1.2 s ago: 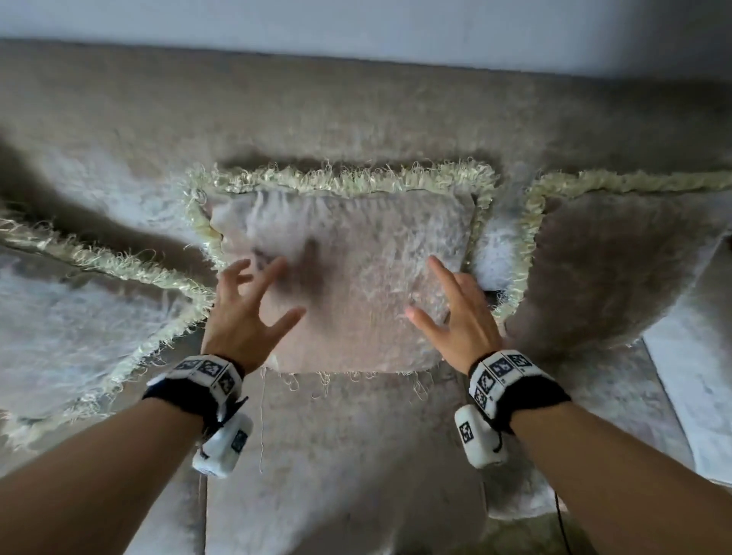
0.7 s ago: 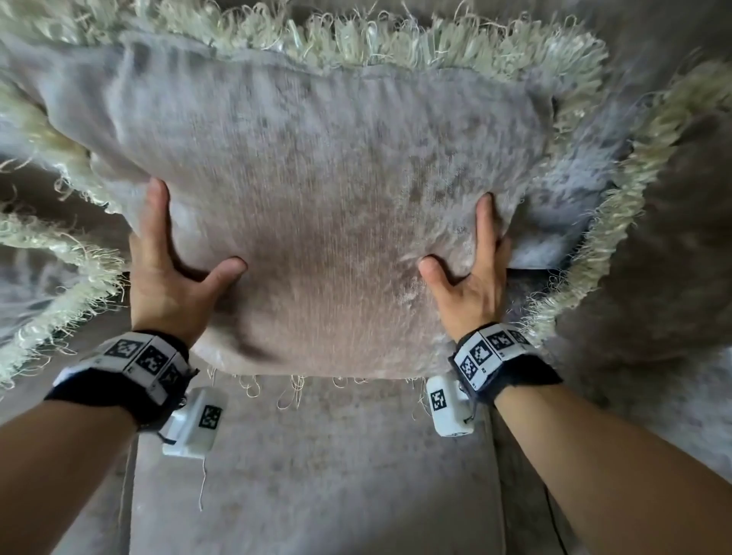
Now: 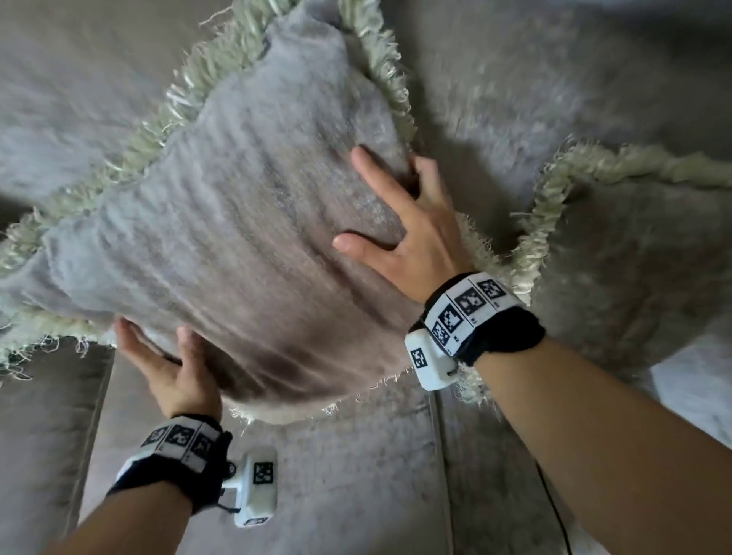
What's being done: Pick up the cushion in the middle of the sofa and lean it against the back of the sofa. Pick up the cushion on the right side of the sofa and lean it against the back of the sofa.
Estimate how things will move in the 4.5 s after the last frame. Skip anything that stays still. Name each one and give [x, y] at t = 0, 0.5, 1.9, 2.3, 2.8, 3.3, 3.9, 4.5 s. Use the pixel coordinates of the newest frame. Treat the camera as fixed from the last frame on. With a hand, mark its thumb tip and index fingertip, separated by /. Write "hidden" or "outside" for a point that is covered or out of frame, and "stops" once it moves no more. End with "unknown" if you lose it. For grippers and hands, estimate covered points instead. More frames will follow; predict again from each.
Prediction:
grey-pink fringed velvet cushion: [257, 235] [270, 232] [282, 235] stops
pink fringed velvet cushion: [637, 263] [637, 263] [637, 263] [637, 263] [644, 259] outside [706, 260] outside
left hand: [182, 331]/[122, 319] [162, 321]/[126, 320] outside outside/[718, 336] [574, 312]/[552, 255] [653, 324]/[589, 309] [626, 312]/[568, 317] [671, 308]/[637, 298]
right hand: [333, 235]/[358, 153] [385, 253]/[403, 192] outside outside [703, 289]/outside outside outside outside

